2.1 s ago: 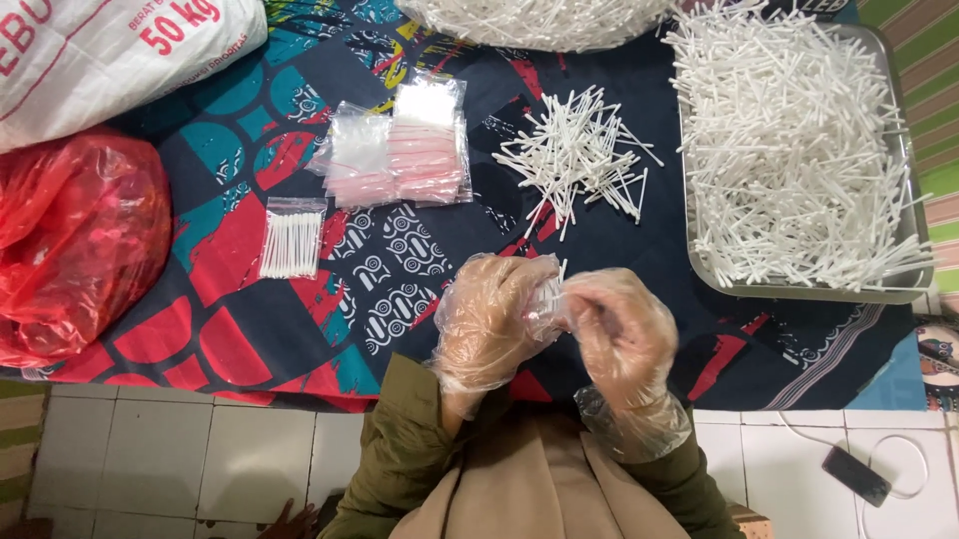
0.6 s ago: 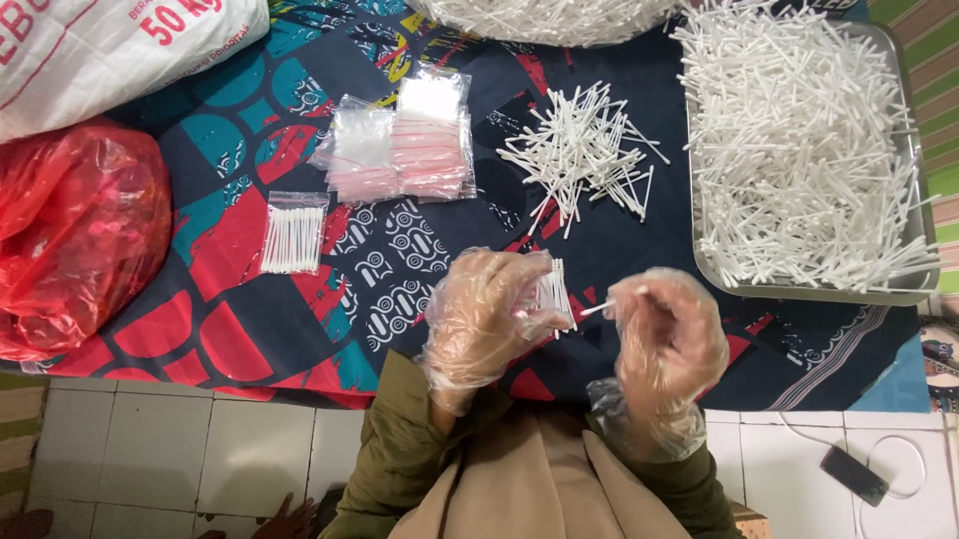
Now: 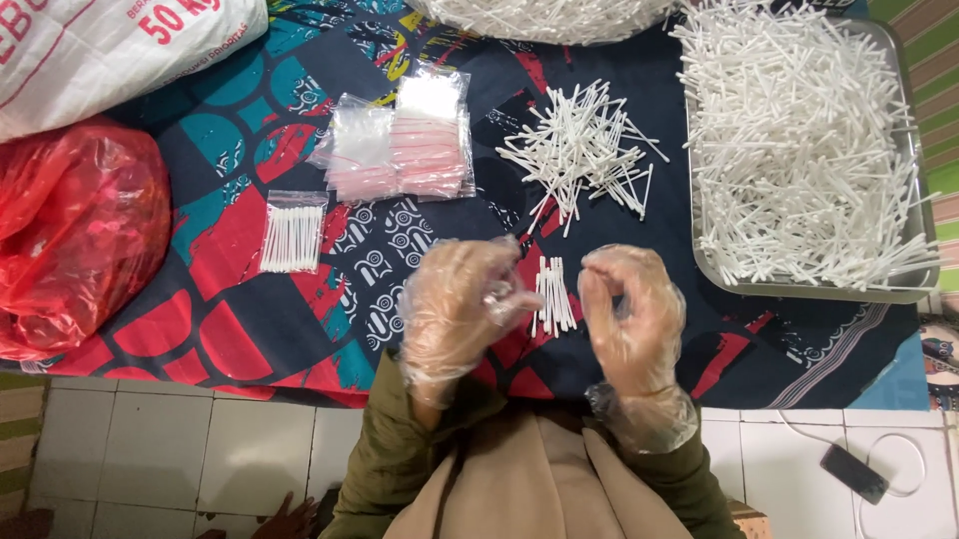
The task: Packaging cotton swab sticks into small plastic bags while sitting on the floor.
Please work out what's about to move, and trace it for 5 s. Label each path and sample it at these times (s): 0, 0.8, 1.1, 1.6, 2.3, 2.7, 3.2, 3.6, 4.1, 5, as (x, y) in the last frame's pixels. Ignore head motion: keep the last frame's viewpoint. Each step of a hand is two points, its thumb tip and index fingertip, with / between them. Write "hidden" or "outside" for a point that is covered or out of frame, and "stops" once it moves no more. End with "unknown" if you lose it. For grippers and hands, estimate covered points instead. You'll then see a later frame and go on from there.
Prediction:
small clear plastic bag: (501, 290) (473, 274) (491, 282) (546, 310) (469, 276) (484, 279) (516, 297) (539, 310) (469, 277) (491, 281)
white cotton swab: hidden hidden (598, 252) (562, 303) hidden hidden hidden hidden hidden hidden
white cotton swab: hidden hidden hidden hidden hidden (571, 283) (600, 288) hidden hidden hidden
left hand: (546, 313)/(515, 254) (525, 260)/(476, 232) (540, 296)/(506, 248) (578, 321)/(560, 261) (510, 271)/(478, 232) (533, 287)/(495, 244) (562, 308)/(531, 258) (563, 312)/(553, 270) (493, 269)/(471, 229) (545, 287)/(496, 240)
right hand: (585, 270)/(585, 265) (567, 286)/(571, 288) (595, 273)/(604, 234) (576, 301)/(592, 299) (557, 296)/(575, 282) (573, 288)/(573, 286) (633, 273)/(643, 263) (551, 297)/(556, 290) (561, 289)/(577, 269) (576, 289)/(576, 283)

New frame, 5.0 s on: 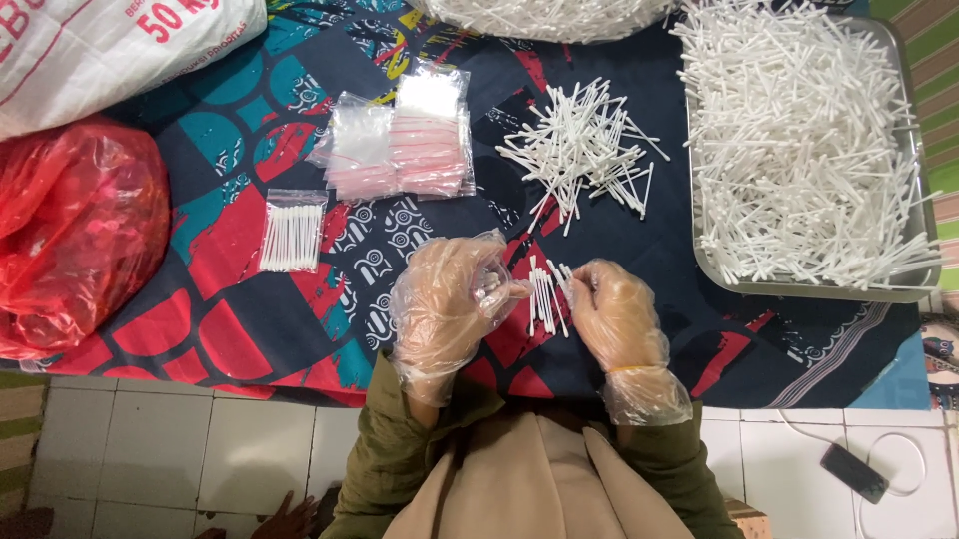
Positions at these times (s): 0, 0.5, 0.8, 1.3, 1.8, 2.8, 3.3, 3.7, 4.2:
small clear plastic bag: (490, 280) (531, 303) (544, 307) (465, 274) (490, 279) (516, 297) (463, 274) (489, 281) (542, 308)
white cotton swab: (566, 275) (602, 288) hidden hidden hidden hidden hidden hidden hidden
white cotton swab: hidden hidden hidden hidden hidden hidden hidden (576, 276) (595, 299)
left hand: (544, 285)/(495, 239) (573, 318)/(545, 259) (569, 313)/(557, 271) (505, 258)/(468, 229) (536, 282)/(501, 239) (560, 312)/(532, 260) (512, 266)/(468, 234) (534, 286)/(503, 251) (577, 319)/(556, 269)
right hand: (575, 288)/(576, 282) (641, 272)/(659, 266) (558, 301)/(562, 296) (557, 296)/(572, 278) (571, 284)/(576, 286) (573, 275)/(573, 271) (562, 291)/(574, 292) (581, 285)/(581, 257) (625, 294)/(655, 292)

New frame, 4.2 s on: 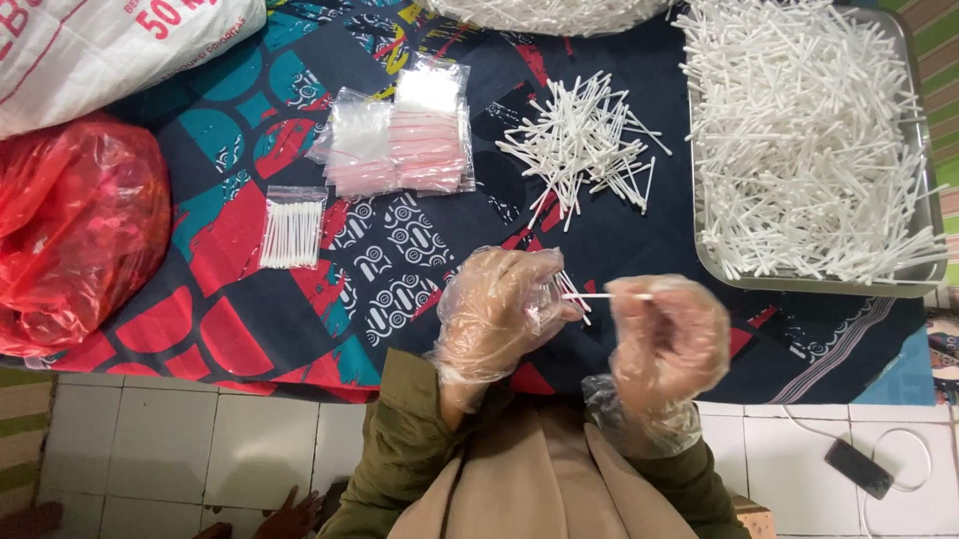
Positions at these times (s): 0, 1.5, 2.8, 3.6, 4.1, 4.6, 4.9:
small clear plastic bag: (541, 304) (509, 287) (508, 282) (536, 300) (515, 286) (496, 279) (519, 292)
white cotton swab: hidden hidden hidden hidden hidden (560, 278) (597, 286)
left hand: (576, 315)/(554, 265) (554, 299)/(525, 258) (565, 286)/(514, 242) (580, 289)/(545, 249) (564, 297)/(529, 249) (542, 284)/(508, 245) (564, 293)/(528, 251)
right hand: (624, 290)/(654, 288) (597, 266)/(596, 251) (567, 289)/(571, 286) (583, 290)/(599, 285) (571, 271)/(567, 265) (573, 291)/(574, 293) (603, 267)/(606, 242)

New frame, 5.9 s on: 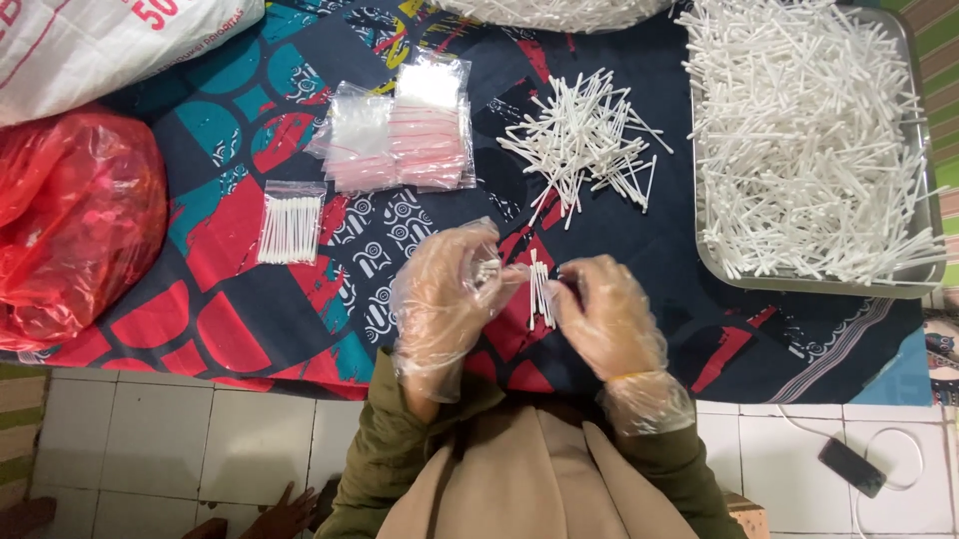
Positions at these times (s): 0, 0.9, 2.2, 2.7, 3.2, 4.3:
small clear plastic bag: (484, 266) (504, 275) (540, 296) (545, 297) (536, 296) (506, 280)
left hand: (532, 278)/(499, 236) (550, 286)/(519, 241) (552, 294)/(547, 261) (557, 297)/(551, 263) (568, 299)/(556, 259) (556, 281)/(521, 238)
right hand: (552, 292)/(566, 276) (576, 281)/(580, 244) (556, 293)/(552, 277) (558, 294)/(555, 280) (558, 285)/(558, 281) (581, 268)/(574, 234)

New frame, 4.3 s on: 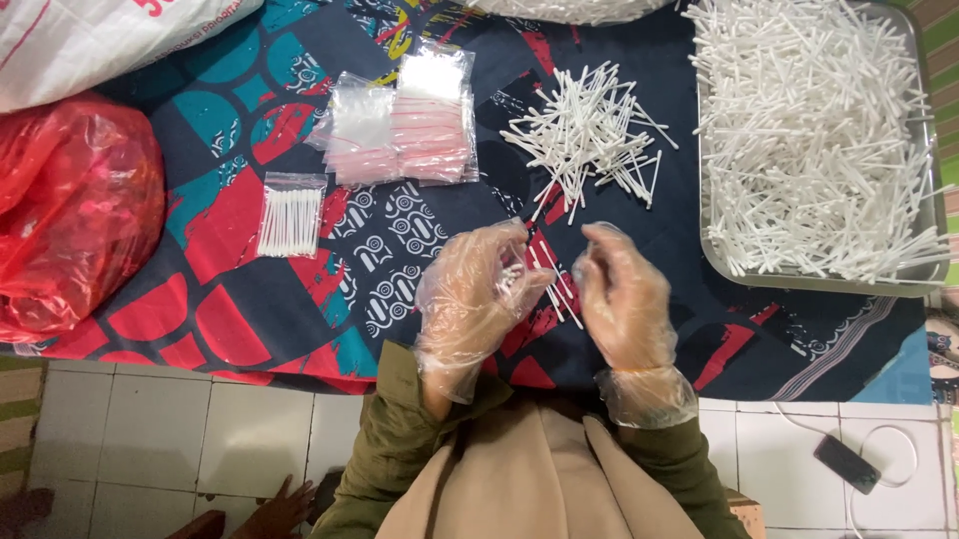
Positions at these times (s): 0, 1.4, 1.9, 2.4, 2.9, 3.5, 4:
small clear plastic bag: (511, 275) (487, 265) (505, 275) (542, 297) (480, 265) (486, 268) (521, 286)
white cotton swab: hidden hidden (589, 248) (554, 291) hidden hidden hidden
white cotton swab: hidden hidden hidden hidden hidden (555, 271) (588, 290)
left hand: (561, 277)/(526, 233) (538, 268)/(499, 222) (552, 277)/(519, 232) (572, 287)/(551, 242) (531, 276)/(496, 229) (534, 271)/(500, 230) (563, 288)/(539, 246)
right hand: (586, 264)/(580, 230) (551, 285)/(560, 284) (587, 271)/(589, 223) (572, 288)/(586, 286) (565, 270)/(570, 257) (559, 283)/(559, 273) (615, 265)/(614, 251)

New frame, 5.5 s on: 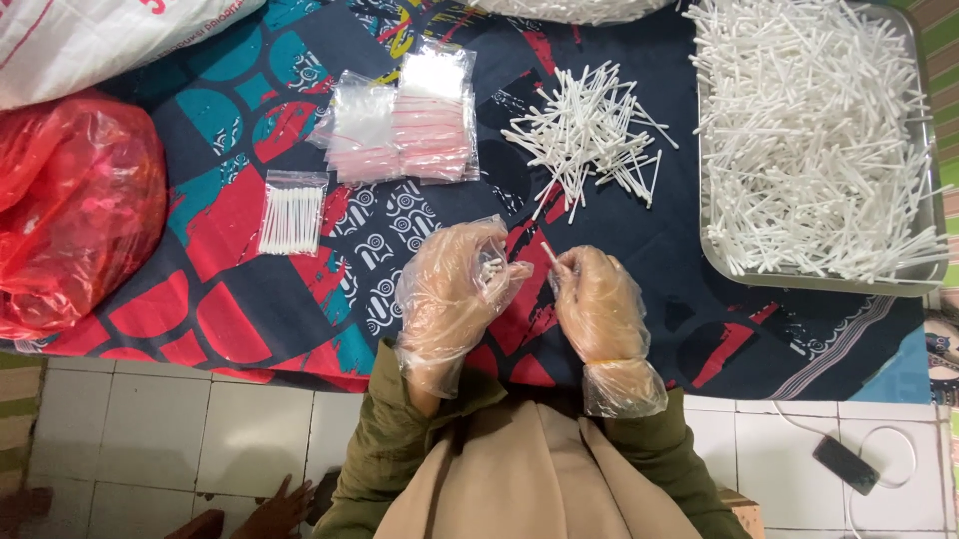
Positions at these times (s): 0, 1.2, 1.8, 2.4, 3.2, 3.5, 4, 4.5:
small clear plastic bag: (491, 266) (529, 290) (500, 276) (532, 290) (535, 292) (533, 306) (569, 257) (579, 267)
white cotton swab: hidden (553, 266) (562, 276) (571, 285) hidden hidden hidden hidden
left hand: (533, 264)/(503, 225) (558, 300)/(544, 253) (535, 271)/(508, 233) (573, 295)/(546, 244) (569, 290)/(541, 241) (580, 350)/(571, 289) (570, 287)/(548, 286) (553, 281)/(556, 274)
right hand: (560, 274)/(564, 269) (562, 275)/(560, 270) (536, 294)/(546, 294) (598, 279)/(619, 272) (575, 279)/(573, 255) (540, 328)/(545, 241) (570, 285)/(582, 279) (566, 306)/(579, 300)

